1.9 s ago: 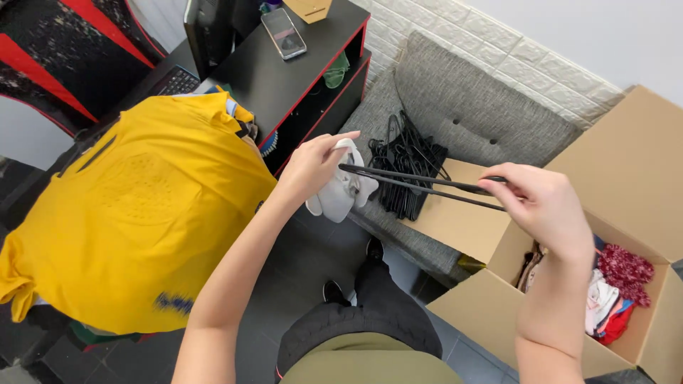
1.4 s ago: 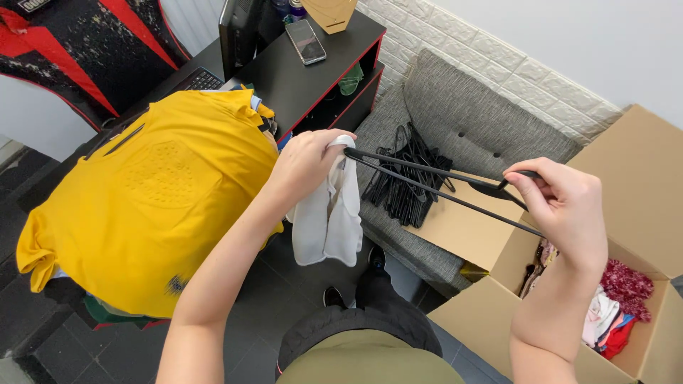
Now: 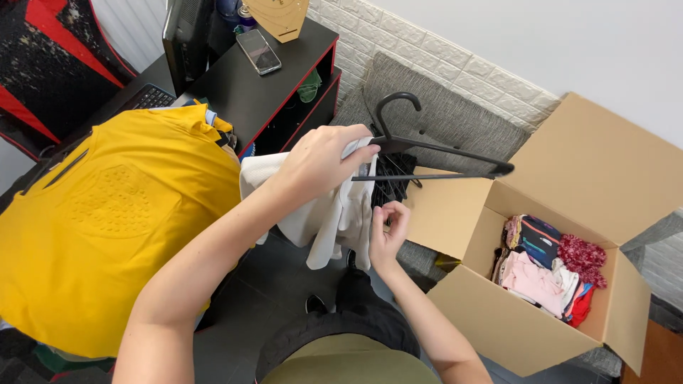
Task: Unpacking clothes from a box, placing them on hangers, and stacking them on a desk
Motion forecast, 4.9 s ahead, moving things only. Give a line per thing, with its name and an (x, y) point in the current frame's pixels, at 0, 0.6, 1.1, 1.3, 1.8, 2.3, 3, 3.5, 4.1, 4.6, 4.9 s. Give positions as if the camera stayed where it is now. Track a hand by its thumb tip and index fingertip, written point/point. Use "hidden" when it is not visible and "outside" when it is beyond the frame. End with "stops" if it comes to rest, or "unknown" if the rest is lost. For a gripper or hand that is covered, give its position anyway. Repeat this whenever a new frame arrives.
white t-shirt: (326, 213) (325, 219) (339, 212) (349, 213) (353, 218) (366, 209) (341, 209) (350, 202) (346, 191) (271, 246) (194, 266)
black plastic hanger: (395, 155) (363, 170) (362, 172) (362, 167) (376, 180) (403, 163) (341, 168) (357, 159) (342, 153) (240, 234) (153, 202)
left hand: (374, 150)/(368, 148) (334, 164)/(338, 165) (334, 161)/(332, 158) (337, 159)/(334, 156) (346, 176)/(343, 166) (287, 165)/(290, 164) (262, 174)/(249, 182) (279, 188)/(273, 195) (268, 194)/(263, 201) (183, 327)/(181, 323) (78, 357)/(49, 362)
right hand: (379, 207)/(384, 205) (425, 204)/(436, 189) (466, 203)/(457, 187) (474, 198)/(455, 180) (412, 184)/(405, 178) (444, 165)/(441, 162) (444, 179)/(444, 173) (414, 137)/(403, 116) (346, 143)/(344, 145) (307, 153)/(308, 151) (233, 130)/(240, 131)

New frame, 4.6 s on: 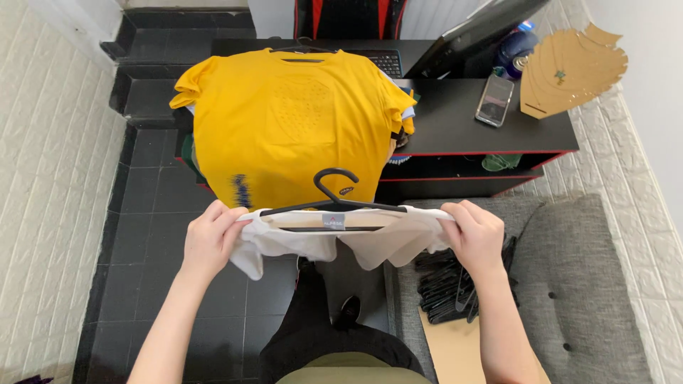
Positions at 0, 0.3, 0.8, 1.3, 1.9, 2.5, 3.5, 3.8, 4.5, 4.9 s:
white t-shirt: (341, 239) (291, 195) (281, 99) (292, 84) (302, 101) (302, 83) (299, 54) (300, 48) (300, 56) (299, 37)
black plastic hanger: (335, 209) (317, 134) (314, 9) outside (311, 46) (300, 45) (298, 38) (297, 32) (297, 39) (296, 23)
stack of assorted shirts on hangers: (293, 123) (293, 123) (293, 123) (293, 123) (293, 123) (305, 52) (307, 60) (307, 57) (307, 53) (303, 45)
left hand: (247, 219)/(248, 215) (195, 170)/(185, 155) (148, 99)/(154, 105) (196, 49)/(184, 35) (298, 48)/(294, 31) (300, 25)/(303, 22) (291, 39)/(298, 27) (287, 20)/(289, 21) (299, 24)/(293, 33) (291, 11)/outside
right hand: (440, 212)/(442, 211) (411, 143)/(415, 148) (399, 40)/(403, 53) (361, 23)/(368, 29) (330, 58)/(339, 58) (336, 41)/(337, 44) (342, 46)/(334, 40) (330, 57)/(333, 54) (329, 31)/(328, 38) (331, 35)/(327, 34)

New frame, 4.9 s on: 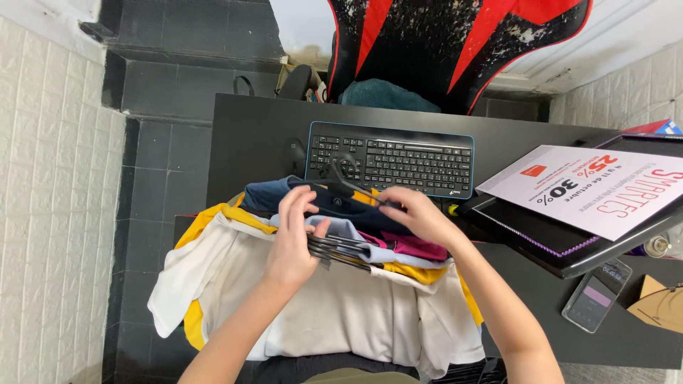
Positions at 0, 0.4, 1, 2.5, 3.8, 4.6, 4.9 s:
white t-shirt: (331, 307) (326, 306) (337, 309) (334, 308) (330, 305) (322, 317) (327, 313)
black plastic hanger: (329, 257) (326, 266) (330, 268) (329, 268) (329, 270) (319, 288) (324, 280)
stack of assorted shirts on hangers: (336, 237) (337, 240) (341, 243) (335, 250) (330, 249) (334, 258) (333, 254)
left hand: (323, 220)/(314, 197) (327, 234)/(315, 245) (300, 255)/(317, 215) (323, 230)/(322, 232) (312, 236)/(311, 203) (306, 261)/(305, 251) (313, 250)/(313, 246)
right hand: (381, 210)/(375, 201) (381, 210)/(377, 203) (385, 209)/(394, 208) (371, 201)/(371, 192) (361, 228)/(355, 233) (369, 190)/(360, 189) (368, 238)/(358, 249)

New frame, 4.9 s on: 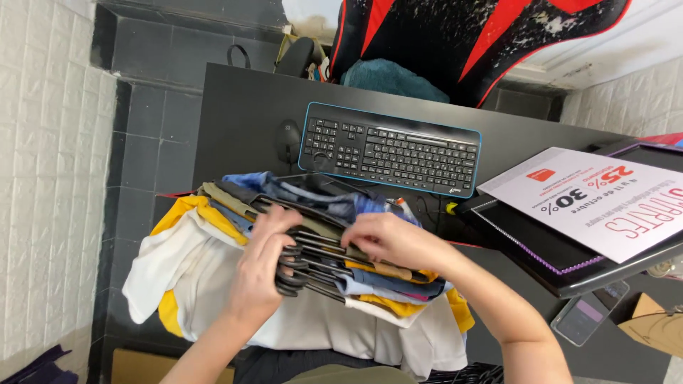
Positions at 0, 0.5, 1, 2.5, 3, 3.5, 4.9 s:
white t-shirt: (304, 322) (307, 325) (303, 325) (305, 333) (301, 333) (297, 343) outside
black plastic hanger: (304, 286) (304, 287) (304, 286) (303, 300) (301, 299) (309, 296) outside
stack of assorted shirts on hangers: (320, 251) (323, 251) (320, 253) (317, 261) (311, 262) (315, 266) outside
left hand: (294, 253)/(295, 248) (286, 260)/(296, 248) (309, 256)/(294, 221) (297, 265)/(303, 251) (292, 265)/(293, 243) (299, 246)/(315, 236) outside
right hand: (356, 240)/(345, 251) (374, 205)/(370, 194) (375, 263)/(355, 250) (353, 192)/(352, 178) (335, 276)/(328, 226) (331, 289)/(329, 226) outside

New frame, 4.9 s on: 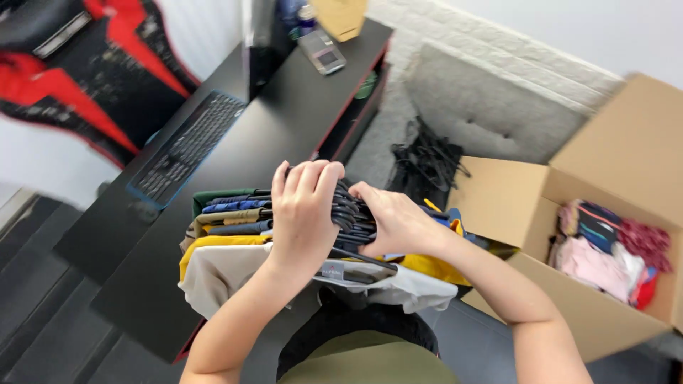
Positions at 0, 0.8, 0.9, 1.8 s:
white t-shirt: (315, 279) outside outside outside
black plastic hanger: (341, 261) outside outside outside
stack of assorted shirts on hangers: (336, 229) outside outside outside
left hand: (337, 192)/(340, 176) outside outside outside
right hand: (361, 254)/(353, 199) outside/(679, 357) outside outside

